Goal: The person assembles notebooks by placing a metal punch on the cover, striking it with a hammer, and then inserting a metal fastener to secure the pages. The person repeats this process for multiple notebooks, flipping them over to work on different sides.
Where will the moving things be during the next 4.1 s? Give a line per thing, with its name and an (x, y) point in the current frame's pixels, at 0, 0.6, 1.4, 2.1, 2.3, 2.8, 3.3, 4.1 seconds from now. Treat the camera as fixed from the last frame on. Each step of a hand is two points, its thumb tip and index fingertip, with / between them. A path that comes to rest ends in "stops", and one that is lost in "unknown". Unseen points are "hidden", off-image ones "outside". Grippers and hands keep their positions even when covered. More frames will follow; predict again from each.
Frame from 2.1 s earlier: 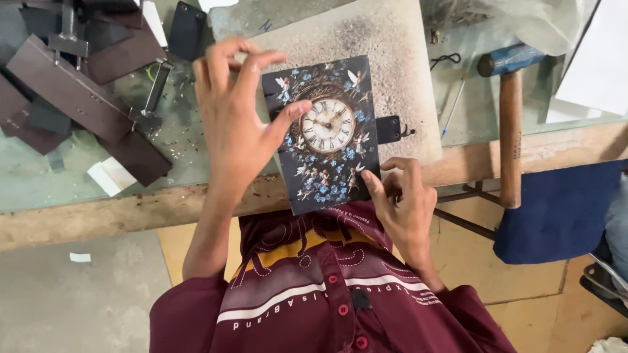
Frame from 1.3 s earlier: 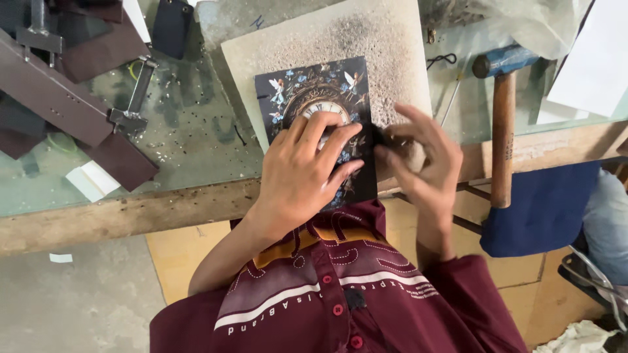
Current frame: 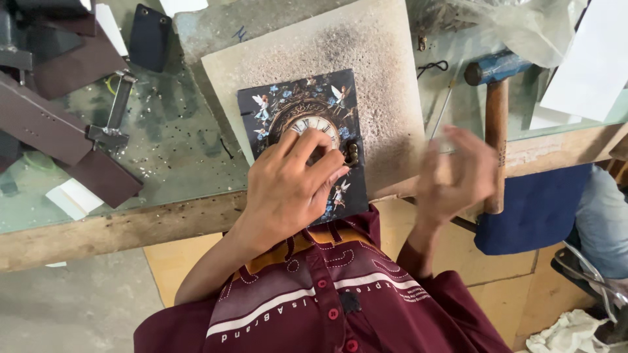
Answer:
dark notebook with clock cover: (304, 147) (306, 147) (307, 149) (309, 149) (308, 149) (310, 148) (298, 157) (68, 35)
thin pen refill: (442, 111) (494, 110) (416, 164) (408, 168) (407, 168) (413, 169) (414, 143) (415, 109)
left hand: (348, 173)/(336, 167) (347, 172)/(337, 167) (338, 177)/(339, 166) (333, 180)/(339, 165) (333, 178)/(340, 165) (337, 179)/(341, 165) (369, 224)/(370, 190) outside
right hand: (427, 138)/(440, 131) (485, 145)/(500, 140) (379, 155)/(392, 151) (365, 151)/(383, 152) (364, 152)/(384, 153) (370, 151)/(388, 152) (438, 135)/(447, 128) (444, 130)/(457, 122)

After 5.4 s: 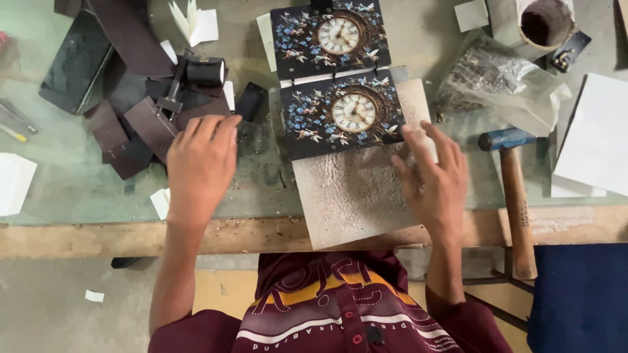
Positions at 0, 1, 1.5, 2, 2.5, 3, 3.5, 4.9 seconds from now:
dark notebook with clock cover: (336, 80) (336, 77) (342, 75) (333, 87) (337, 91) (339, 93) (339, 93) (341, 75)
T-shaped metal punch: hidden (238, 144) (311, 102) (321, 88) (340, 103) (350, 105) (348, 109) (357, 113)
blue-headed hammer with wooden handle: (513, 191) (513, 191) (513, 191) (513, 191) (513, 191) (513, 191) (513, 191) (523, 182)
left hand: (235, 136)/(237, 120) (257, 141)/(257, 136) (330, 99)/(335, 97) (326, 89)/(334, 62) (349, 112)/(351, 97) (355, 113)/(360, 96) (353, 116)/(357, 103) (357, 122)/(359, 114)
right hand: (398, 158)/(409, 131) (401, 156)/(405, 133) (400, 158)/(406, 132) (399, 163)/(397, 136) (399, 163)/(399, 137) (404, 163)/(399, 138) (400, 163)/(400, 140) (514, 199)/(535, 190)

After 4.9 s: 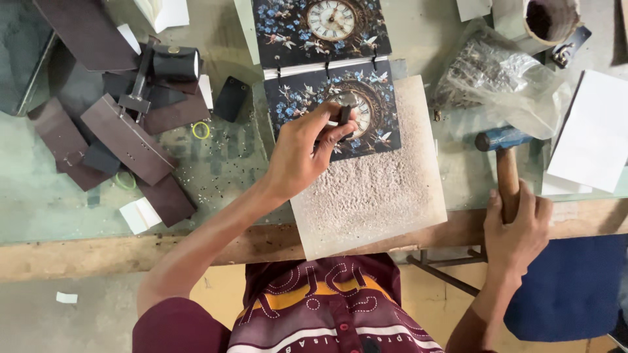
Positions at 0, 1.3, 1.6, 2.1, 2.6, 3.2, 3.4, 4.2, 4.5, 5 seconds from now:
dark notebook with clock cover: (329, 71) (329, 71) (329, 71) (329, 71) (329, 71) (398, 142) (371, 172) (432, 146) (426, 111) hidden
T-shaped metal punch: (345, 114) (356, 123) (354, 125) (354, 121) (295, 139) (196, 127) stops
blue-headed hammer with wooden handle: (507, 181) outside (463, 191) (483, 185) (511, 169) stops
left hand: (346, 125)/(348, 117) (352, 137)/(352, 120) (349, 136)/(353, 125) (347, 140)/(357, 123) (310, 147)/(321, 141) (254, 180)/(255, 136) (325, 233)/(321, 171) (328, 187)/(304, 152) (258, 213)/(243, 204) (256, 211)/(254, 208)
right hand: (498, 198)/(519, 189) (557, 232)/(529, 188) (452, 219)/(453, 203) (471, 206)/(491, 205) (424, 163)/(461, 130) (407, 170)/(396, 185) (412, 186)/(408, 178) (449, 209)/(484, 192) (480, 143)/(495, 120) outside

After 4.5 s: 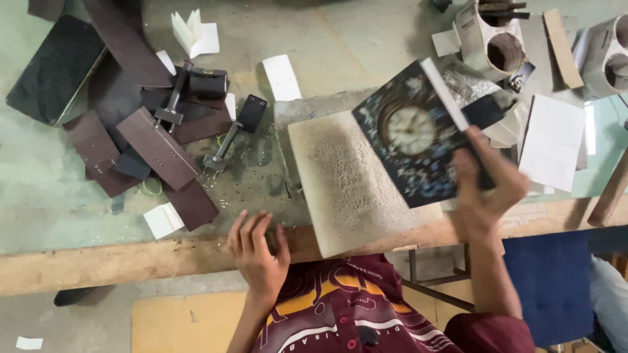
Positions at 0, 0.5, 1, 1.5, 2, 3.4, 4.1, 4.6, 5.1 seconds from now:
pink and white butterfly collage notebook: hidden hidden hidden hidden (395, 169) (405, 205) (398, 226) (385, 206) (391, 211)
left hand: (278, 223)/(267, 214) (277, 221)/(276, 218) (273, 227)/(278, 225) (277, 231)/(283, 227) (284, 228)/(287, 222) (377, 219)/(364, 195) (376, 231)/(356, 204) (331, 209)/(331, 189) (335, 209)/(336, 191)
right hand: (465, 153)/(474, 135) (564, 9)/(570, 3) (570, 9)/(578, 4) (569, 9)/(580, 1) (422, 202)/(427, 174) (401, 213)/(406, 188) (396, 226)/(396, 203) (433, 218)/(437, 205) (443, 223)/(440, 205)

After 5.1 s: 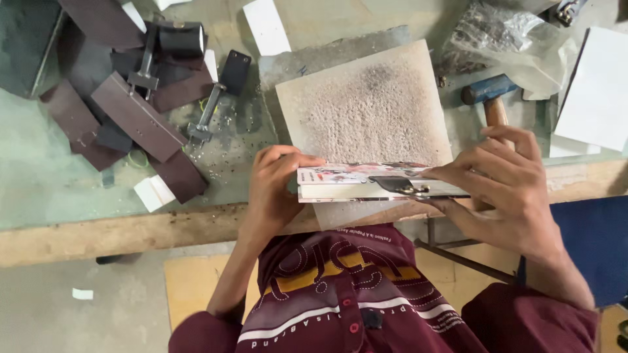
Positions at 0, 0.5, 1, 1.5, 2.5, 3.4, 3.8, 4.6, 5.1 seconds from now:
pink and white butterfly collage notebook: (381, 182) (405, 203) (393, 198) (372, 190) (345, 167) (342, 165) stops
thin pen refill: hidden hidden hidden hidden (435, 122) hidden hidden hidden (442, 140)
left hand: (320, 181)/(318, 162) (373, 228)/(346, 187) (370, 214)/(344, 177) (320, 186)/(316, 164) (325, 134)/(318, 104) (366, 171)/(373, 150) (371, 177)/(363, 167) (367, 181)/(363, 177) (366, 178)/(363, 173)
right hand: (441, 196)/(437, 175) (397, 188)/(396, 173) (392, 187)/(395, 170) (446, 201)/(447, 183) (387, 202)/(404, 195) (374, 195)/(395, 164) (371, 202)/(384, 170) (446, 165)/(455, 147) (457, 173)/(455, 159)

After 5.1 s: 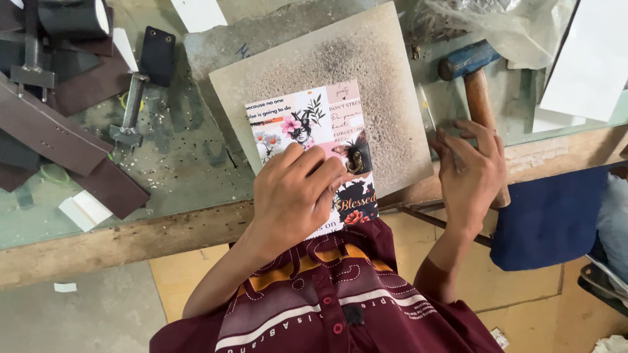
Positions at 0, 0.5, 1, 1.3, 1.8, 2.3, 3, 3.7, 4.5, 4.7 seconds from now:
pink and white butterfly collage notebook: (314, 157) (312, 156) (314, 156) (313, 157) (312, 159) (312, 157) (313, 158) (318, 161) (242, 21) (286, 61)
thin pen refill: (430, 113) (520, 152) (419, 170) (417, 173) (410, 179) (404, 177) (418, 178) (437, 111) (445, 121) (445, 121)
left hand: (342, 178)/(338, 174) (340, 181)/(336, 175) (331, 187)/(339, 174) (329, 188)/(338, 174) (327, 191)/(334, 178) (327, 187)/(335, 177) (328, 191)/(336, 177) (366, 234)/(382, 220) (226, 120)/(247, 106) (251, 152)/(298, 139)
right hand: (447, 151)/(445, 136) (470, 156)/(486, 144) (384, 158)/(400, 160) (382, 161)/(398, 163) (377, 165)/(388, 165) (373, 163)/(385, 165) (390, 164)/(397, 162) (439, 126)/(452, 115) (457, 146)/(469, 139) (412, 149)/(436, 127)

